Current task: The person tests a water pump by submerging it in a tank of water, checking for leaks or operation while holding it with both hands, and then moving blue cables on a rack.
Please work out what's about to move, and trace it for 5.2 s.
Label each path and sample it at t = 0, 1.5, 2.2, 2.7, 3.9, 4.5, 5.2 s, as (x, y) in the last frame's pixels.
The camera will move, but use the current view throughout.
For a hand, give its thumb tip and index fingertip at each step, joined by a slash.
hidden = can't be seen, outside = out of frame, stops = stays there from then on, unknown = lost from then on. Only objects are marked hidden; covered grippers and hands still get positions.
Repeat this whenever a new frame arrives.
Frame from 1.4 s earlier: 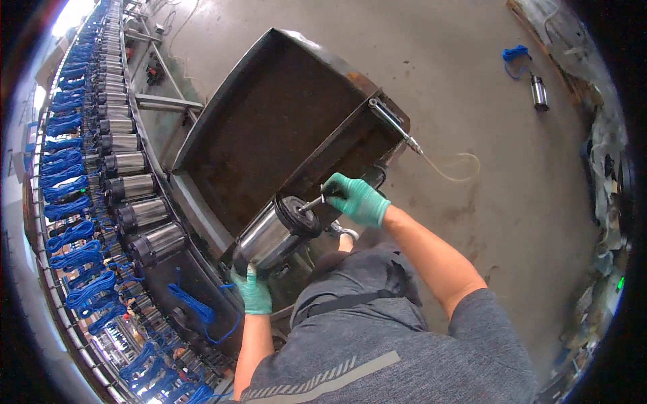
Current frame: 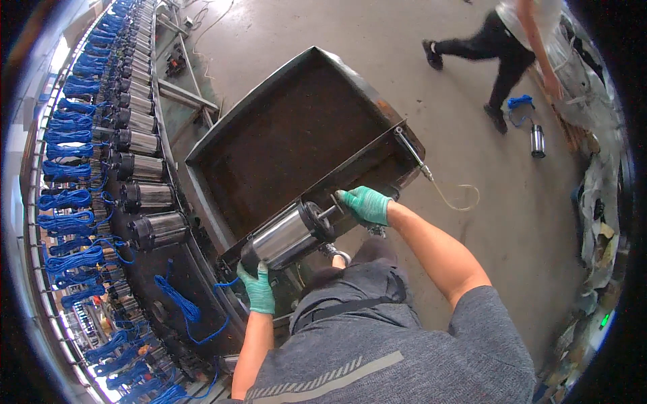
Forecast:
metal air inflator chuck with hose: (412, 151) (412, 151) (412, 151) (412, 151) (412, 151) (411, 142) (372, 215)
metal valve stem adapter with brass tip: (330, 210) (342, 204) (341, 204) (339, 206) (335, 203) (344, 207) (340, 207)
left hand: (263, 262)/(241, 257) (276, 257)/(251, 255) (278, 254)/(253, 253) (278, 255)/(254, 252) (273, 256)/(251, 253) stops
right hand: (338, 195)/(344, 207) (340, 189)/(346, 192) (338, 194)/(343, 196) (350, 205)/(343, 193) (342, 200)/(344, 186) (396, 133)/(412, 124) (361, 184)/(357, 190)

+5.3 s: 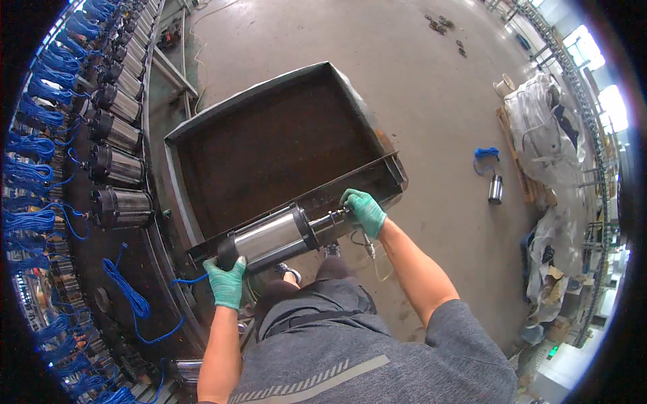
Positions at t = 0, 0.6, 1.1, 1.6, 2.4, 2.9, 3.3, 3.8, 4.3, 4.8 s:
stainless steel water pump with blue cable: (266, 241) (268, 242) (266, 241) (270, 240) (276, 236) (280, 237) (280, 236) (281, 236) (280, 236) hidden
metal air inflator chuck with hose: (361, 229) (358, 230) (358, 230) (404, 172) (389, 186) stops
left hand: (243, 259)/(221, 257) (244, 260)/(222, 257) (242, 259)/(221, 256) (245, 257)/(222, 254) (206, 265)/(198, 250) (206, 260)/(208, 256) (209, 255)/(216, 253) (210, 255)/(222, 251) (220, 266)/(219, 246) (221, 267)/(217, 247)
right hand: (349, 200)/(343, 205) (346, 200)/(341, 206) (343, 200)/(340, 206) (404, 171)/(406, 164) (308, 205)/(309, 197) (304, 209)/(304, 204) stops

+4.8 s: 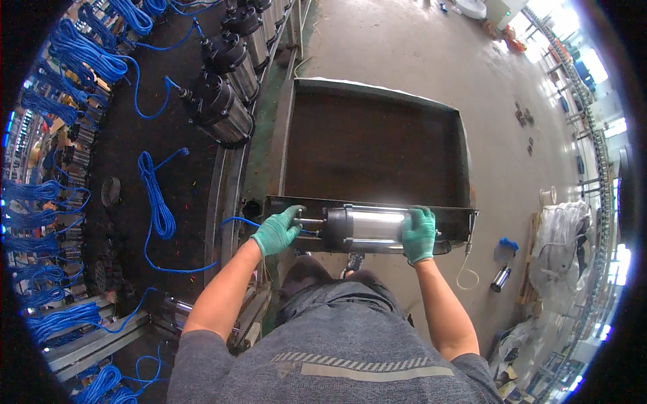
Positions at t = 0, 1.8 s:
left hand: (299, 229)/(303, 209) (305, 232)/(303, 225)

